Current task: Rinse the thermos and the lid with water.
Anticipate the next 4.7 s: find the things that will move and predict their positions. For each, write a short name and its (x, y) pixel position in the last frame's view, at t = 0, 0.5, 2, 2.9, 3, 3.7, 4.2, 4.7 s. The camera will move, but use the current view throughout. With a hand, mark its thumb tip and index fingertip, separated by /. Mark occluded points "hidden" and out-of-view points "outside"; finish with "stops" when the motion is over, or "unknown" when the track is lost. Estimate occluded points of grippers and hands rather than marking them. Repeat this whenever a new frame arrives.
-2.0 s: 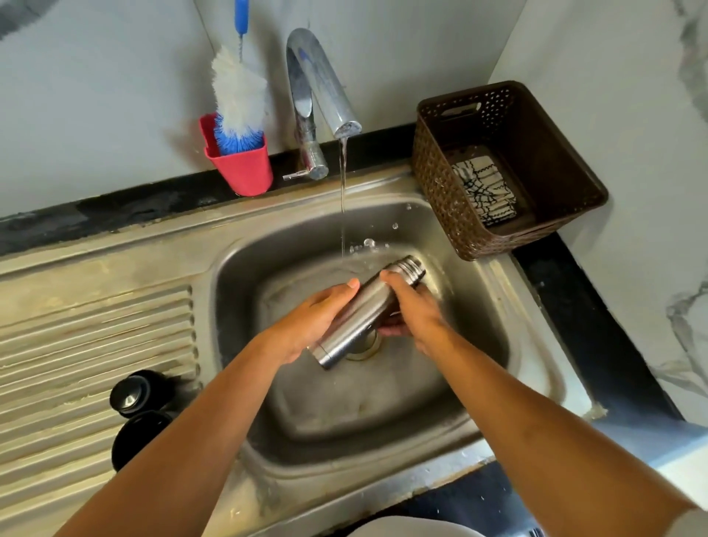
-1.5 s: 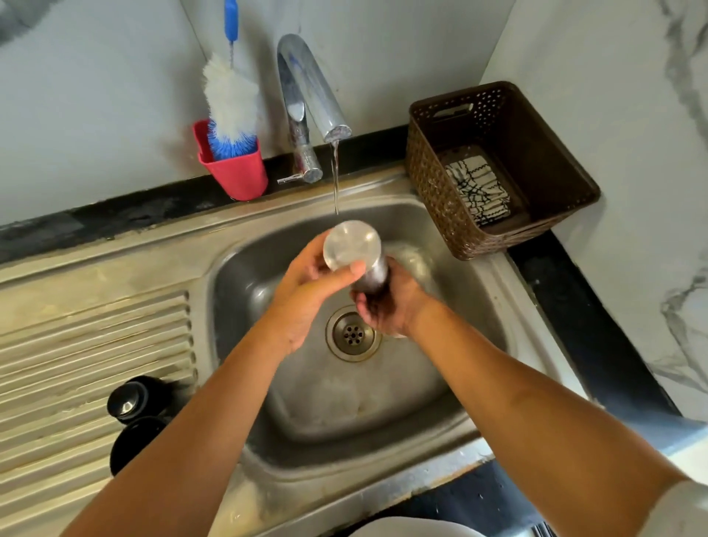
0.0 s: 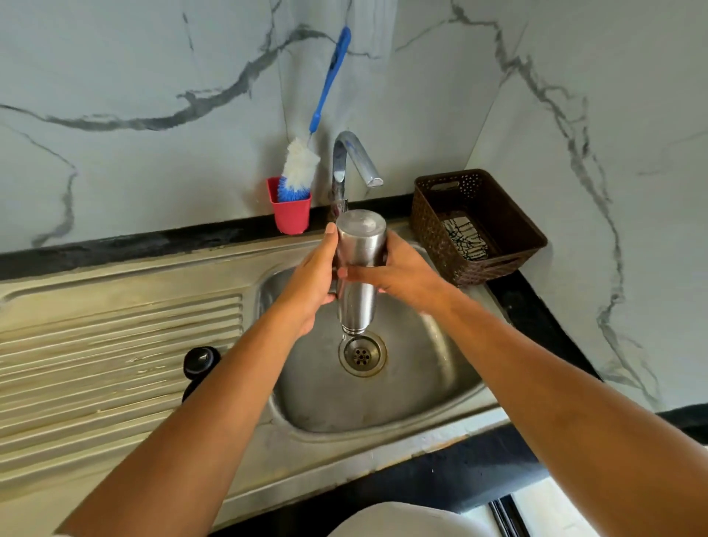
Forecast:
stainless steel thermos: (358, 271) (348, 245) (173, 264) stops
black thermos stopper: (201, 362) (201, 362) (201, 362) (203, 358) (206, 347) (379, 249) (361, 252) (363, 265)
left hand: (335, 224)/(352, 237) (317, 178)/(351, 201) (123, 240)/(164, 243) (178, 325)/(192, 343) (181, 315)/(196, 332) (361, 206)/(349, 208) (325, 217)/(335, 225) (357, 232)/(371, 264)
right hand: (338, 277)/(354, 236) (325, 258)/(345, 206) (157, 288)/(181, 238) (201, 338)/(205, 352) (202, 328)/(204, 336) (367, 253)/(377, 241) (359, 257)/(364, 241) (365, 242)/(365, 253)

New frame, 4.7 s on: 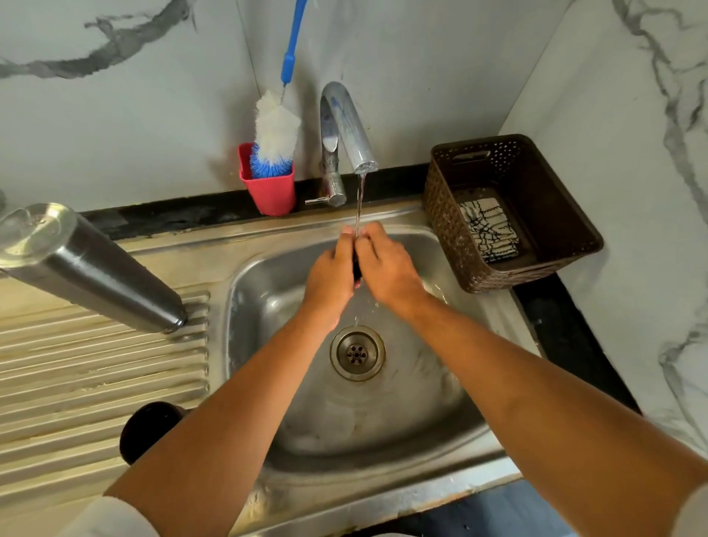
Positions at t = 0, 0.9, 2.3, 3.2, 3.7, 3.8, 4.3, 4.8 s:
black thermos stopper: (356, 264) (348, 264) (357, 255) (354, 254) (349, 244) (362, 256) (344, 251) (352, 249)
left hand: (348, 224)/(366, 263) (335, 205)/(364, 237) (353, 243)/(381, 256) (351, 237)/(355, 248) (342, 224)/(358, 253) (348, 232)/(364, 253) (326, 223)/(349, 241) (338, 246)/(346, 240)
right hand: (359, 235)/(360, 248) (348, 228)/(353, 235) (356, 233)/(359, 240) (359, 227)/(353, 234) (351, 242)/(351, 233) (362, 225)/(356, 242) (339, 226)/(347, 245) (356, 249)/(355, 242)

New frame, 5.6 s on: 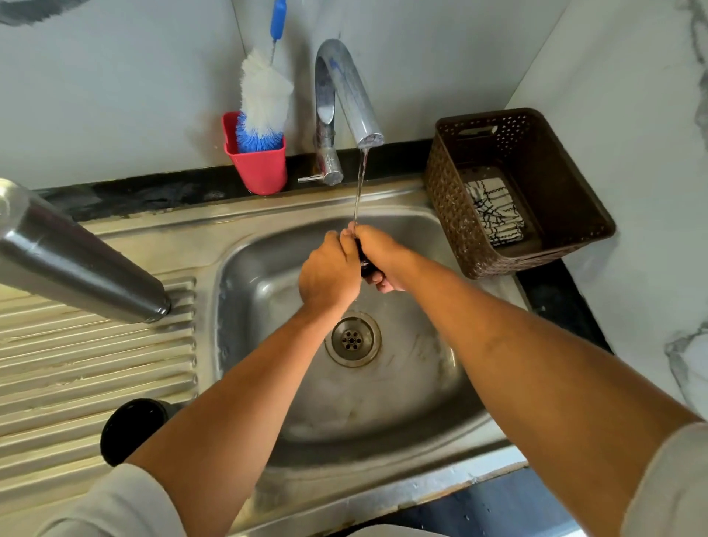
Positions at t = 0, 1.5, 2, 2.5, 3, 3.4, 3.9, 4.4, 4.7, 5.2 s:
black thermos stopper: (364, 259) (347, 266) (349, 257) (359, 248) (360, 253) (346, 244) (350, 252) (352, 252) (347, 251) (341, 256)
left hand: (341, 230)/(344, 251) (336, 239)/(350, 256) (337, 236)/(342, 247) (344, 226)/(347, 235) (347, 226)/(349, 242) (328, 233)/(351, 236) (345, 236)/(351, 229) (334, 243)/(346, 258) (332, 263)/(344, 261) (327, 241)/(343, 247)
right hand: (350, 226)/(353, 263) (352, 247)/(357, 252) (351, 232)/(348, 258) (355, 233)/(350, 253) (356, 235)/(352, 257) (339, 250)/(346, 231) (365, 239)/(360, 237) (337, 250)/(355, 241) (341, 270)/(334, 234) (338, 243)/(344, 245)

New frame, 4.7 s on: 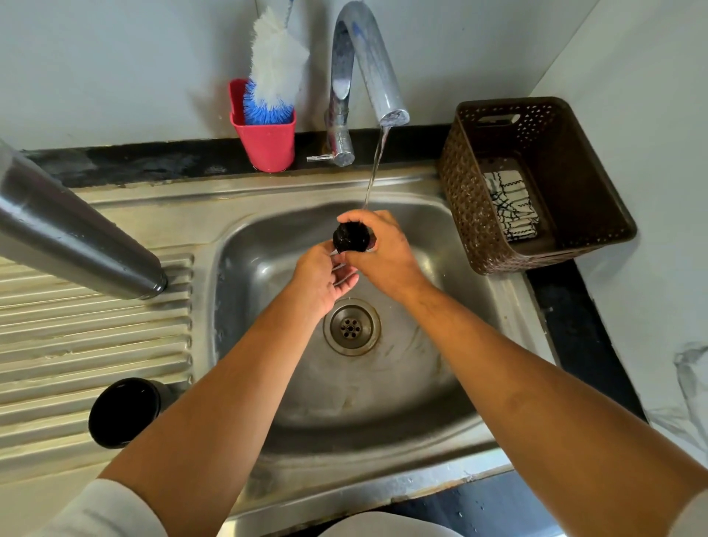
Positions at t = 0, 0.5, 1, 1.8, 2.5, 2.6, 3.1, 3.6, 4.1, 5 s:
black thermos stopper: (353, 238) (347, 242) (368, 251) (355, 226) (364, 217) (366, 221) (351, 212) (155, 324) (127, 343) (127, 343)
steel cup lid with black interior: (131, 412) (131, 412) (131, 412) (131, 412) (131, 412) (131, 412) (131, 412) (131, 412) (131, 412) (388, 237)
chrome faucet lever: (320, 157) (320, 157) (320, 157) (320, 157) (320, 157) (320, 157) (320, 157) (320, 157) (320, 157) (337, 164)
left hand: (336, 249)/(349, 247) (333, 226)/(349, 234) (363, 232)/(374, 226) (339, 207)/(349, 201) (350, 204)/(359, 185) (351, 215)/(363, 196) (294, 253)/(314, 210) (102, 350)/(129, 314) (88, 384)/(96, 386) (367, 184)/(356, 180)
right hand: (346, 257)/(341, 219) (344, 229)/(350, 231) (369, 219)/(366, 227) (344, 222)/(351, 216) (360, 238)/(361, 198) (362, 248)/(361, 203) (322, 277)/(342, 205) (147, 317)/(147, 313) (126, 352)/(155, 354) (376, 263)/(391, 254)

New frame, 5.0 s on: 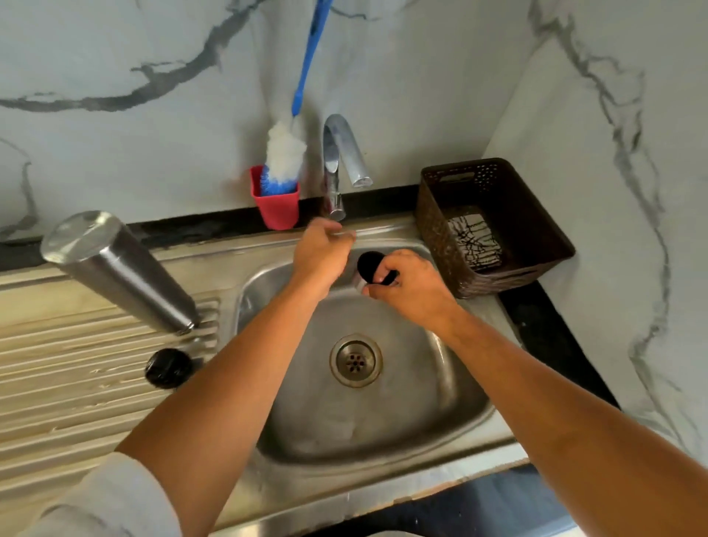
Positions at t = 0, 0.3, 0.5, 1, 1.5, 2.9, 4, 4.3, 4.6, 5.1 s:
steel cup lid with black interior: (374, 270) (367, 256) (359, 260) (352, 286) (353, 293) (353, 298) (358, 300) (353, 291) (359, 284) (351, 294)
left hand: (354, 231)/(345, 229) (334, 195)/(340, 199) (312, 215)/(319, 216) (340, 258)/(355, 266) (339, 277)/(354, 286) (343, 284)/(354, 292) (355, 273)/(363, 287) (348, 266)/(359, 277) (347, 269)/(360, 272) (340, 270)/(357, 290)
right hand: (366, 292)/(377, 283) (360, 276)/(373, 268) (351, 277)/(367, 275) (354, 305)/(345, 289) (370, 323)/(344, 302) (378, 317)/(355, 303) (361, 319)/(361, 321) (353, 312)/(345, 312) (350, 296)/(340, 297) (355, 299)/(353, 301)

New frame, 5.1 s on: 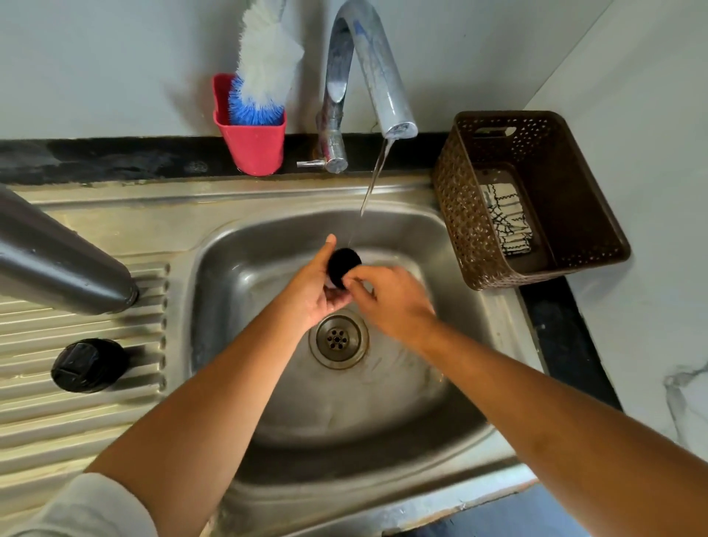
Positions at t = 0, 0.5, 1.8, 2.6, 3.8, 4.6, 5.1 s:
steel cup lid with black interior: (344, 268) (360, 268) (353, 273) (345, 267) (353, 256) (355, 256) (367, 256)
left hand: (333, 236)/(350, 262) (347, 236)/(354, 252) (339, 240)/(350, 259) (330, 252)/(354, 264) (327, 224)/(367, 241) (326, 209)/(387, 245) (351, 223)/(377, 262)
right hand: (350, 278)/(346, 279) (358, 258)/(361, 262) (349, 281)/(342, 286) (340, 275)/(340, 280) (356, 221)/(354, 246) (363, 221)/(357, 244) (349, 236)/(344, 271)

